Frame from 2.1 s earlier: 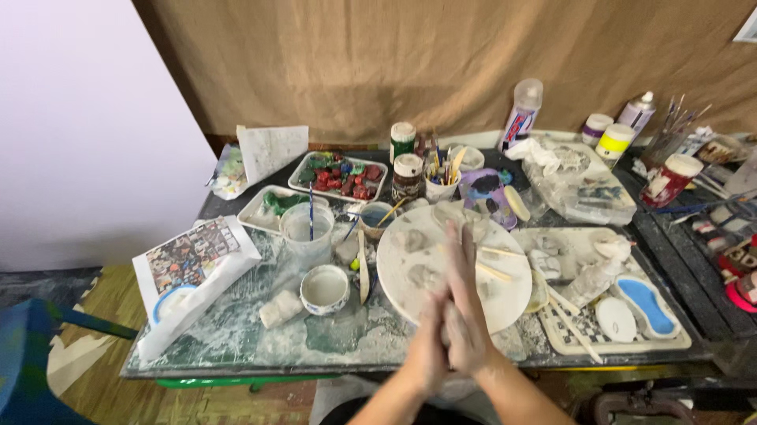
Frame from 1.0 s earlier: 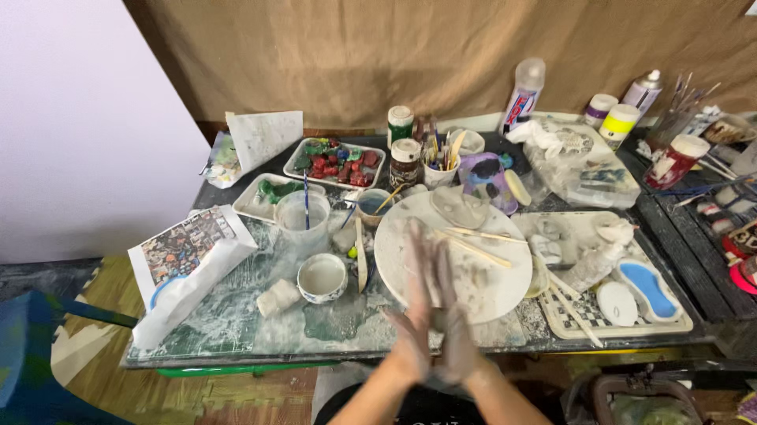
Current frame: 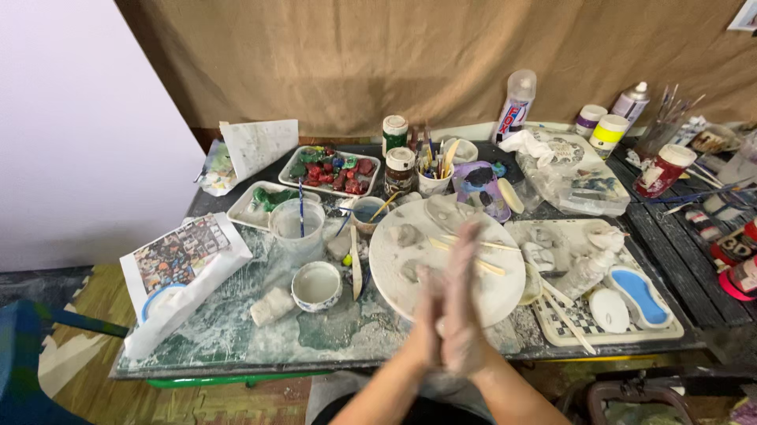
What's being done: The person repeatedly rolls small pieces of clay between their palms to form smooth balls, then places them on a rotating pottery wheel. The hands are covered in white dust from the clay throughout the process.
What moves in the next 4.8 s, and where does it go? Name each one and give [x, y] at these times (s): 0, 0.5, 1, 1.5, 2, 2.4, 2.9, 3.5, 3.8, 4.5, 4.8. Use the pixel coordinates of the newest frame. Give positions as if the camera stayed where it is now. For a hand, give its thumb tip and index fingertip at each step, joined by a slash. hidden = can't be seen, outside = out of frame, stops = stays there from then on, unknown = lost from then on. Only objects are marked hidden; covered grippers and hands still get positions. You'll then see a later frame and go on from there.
small grey clay piece: [437, 317] [435, 313] [433, 309] [455, 314] [448, 313] [448, 305] [475, 326] hidden hidden [449, 324] [451, 322]
left hand: [409, 269]/[451, 255] [386, 258]/[415, 225] [398, 270]/[419, 243] [462, 317]/[473, 287] [456, 313]/[453, 271] [453, 310]/[458, 288] [469, 331]/[482, 290] [461, 379]/[503, 303] [493, 422]/[540, 354] [471, 378]/[502, 304] outside/[519, 381]
right hand: [464, 332]/[472, 248] [450, 309]/[450, 245] [427, 327]/[425, 288] [460, 321]/[448, 304] [461, 309]/[438, 299] [464, 316]/[470, 281] [495, 272]/[467, 237] [466, 255]/[405, 253] [466, 279]/[429, 316] [468, 263]/[436, 282] [463, 272]/[436, 306]

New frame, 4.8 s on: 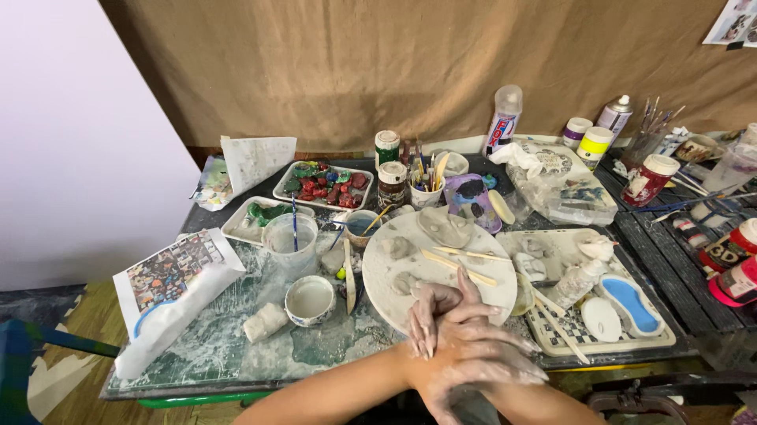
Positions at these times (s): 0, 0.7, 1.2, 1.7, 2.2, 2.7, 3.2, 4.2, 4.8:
small grey clay piece: [444, 330] [447, 325] [422, 297] [426, 280] [421, 280] [400, 267] [403, 278] [412, 293] [256, 309]
left hand: outside/[512, 388] [440, 300]/[454, 263] [372, 242]/[389, 220] [432, 277]/[444, 260] [427, 277]/[440, 267] [400, 265]/[421, 258] [430, 287]/[420, 277] [411, 288]/[428, 279] [232, 313]/[258, 287]
right hand: [456, 281]/[429, 314] [475, 263]/[443, 262] [421, 300]/[423, 279] [435, 285]/[436, 278] [440, 289]/[449, 270] [451, 290]/[451, 282] [458, 298]/[464, 277] [423, 309]/[419, 298] [302, 309]/[296, 292]

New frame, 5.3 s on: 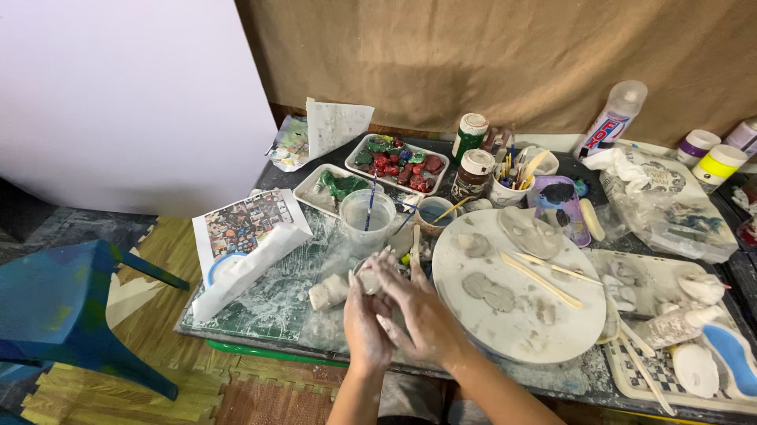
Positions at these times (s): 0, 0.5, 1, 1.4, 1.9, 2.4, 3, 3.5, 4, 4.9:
small grey clay piece: [368, 281] [382, 281] [407, 284] [482, 320] [493, 330] [510, 331] [516, 329] [511, 321] [484, 312] [384, 316]
left hand: [350, 282]/[375, 264] [362, 286]/[386, 266] [392, 279]/[407, 256] [472, 307]/[498, 293] [501, 331]/[518, 315] [511, 309]/[532, 297] [521, 321]/[536, 308] [516, 321]/[531, 306] [472, 297]/[497, 295] [362, 296]/[392, 279]
right hand: [378, 325]/[378, 282] [389, 314]/[386, 278] [425, 325]/[429, 296] [478, 333]/[474, 317] [484, 341]/[476, 331] [508, 338]/[494, 310] [505, 332]/[493, 322] [519, 322]/[492, 317] [478, 324]/[469, 309] [391, 329]/[382, 312]

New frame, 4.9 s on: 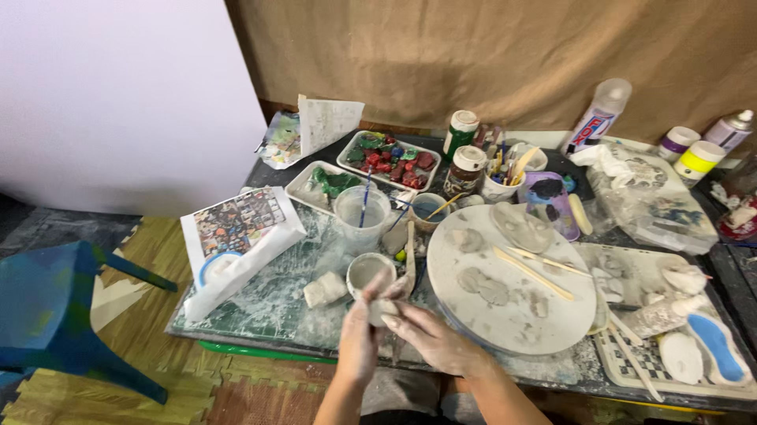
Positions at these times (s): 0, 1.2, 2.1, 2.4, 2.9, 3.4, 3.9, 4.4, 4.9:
small grey clay piece: [382, 312] [350, 299] [399, 298] [431, 312] [439, 314] [444, 319] [442, 316] [436, 317] [427, 322]
left hand: [360, 292]/[390, 275] [322, 293]/[348, 263] [370, 281]/[394, 255] [414, 297]/[437, 277] [435, 307]/[456, 298] [446, 313]/[460, 291] [433, 305]/[459, 291] [420, 298]/[446, 285] [402, 317]/[425, 284]
right hand: [390, 324]/[379, 308] [355, 335]/[344, 296] [435, 314]/[434, 296] [434, 322]/[429, 320] [441, 326]/[435, 323] [450, 319]/[442, 315] [457, 315]/[449, 316] [462, 303]/[431, 311] [433, 337]/[425, 329]

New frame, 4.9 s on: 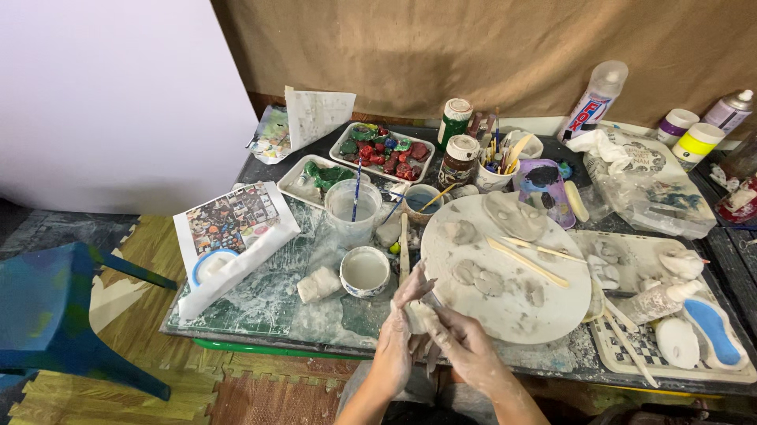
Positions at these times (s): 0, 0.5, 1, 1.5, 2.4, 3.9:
small grey clay piece: [420, 316] [433, 327] [321, 290] [324, 297] [355, 295] [555, 328]
left hand: [392, 312]/[417, 277] [425, 320]/[447, 302] [299, 291]/[332, 266] [307, 301]/[327, 273] [327, 301]/[355, 274] [472, 294]/[452, 245]
right hand: [427, 331]/[419, 323] [429, 339]/[421, 336] [391, 300]/[387, 273] [346, 328]/[345, 305] [371, 344]/[358, 303] [559, 344]/[567, 327]

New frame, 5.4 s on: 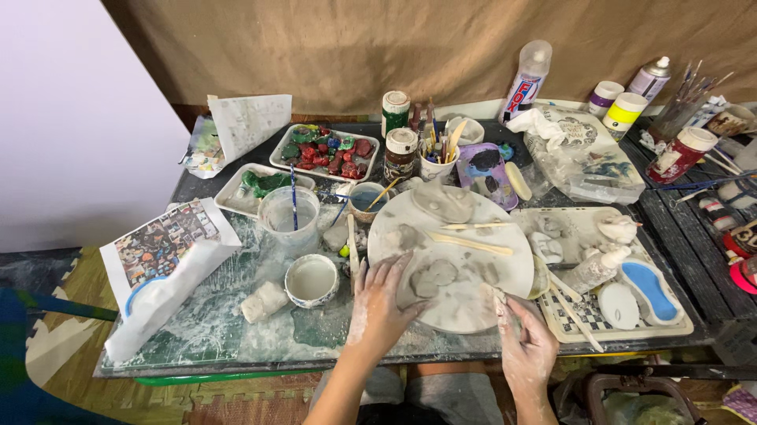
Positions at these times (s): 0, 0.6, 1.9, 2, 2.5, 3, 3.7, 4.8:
small grey clay piece: [492, 300] [488, 296] [463, 286] [463, 286] [464, 287] [464, 287] [468, 287] hidden
left hand: [430, 306]/[411, 254] [425, 308]/[415, 262] [427, 313]/[418, 271] [428, 313]/[420, 272] [432, 316]/[421, 278] [435, 306]/[432, 274] [439, 304]/[438, 269] [454, 311]/[446, 266]
right hand: [502, 313]/[507, 298] [498, 303]/[494, 283] [466, 315]/[476, 279] [464, 311]/[475, 277] [458, 306]/[470, 277] [467, 311]/[475, 276] [469, 315]/[481, 278] [461, 322]/[458, 278]

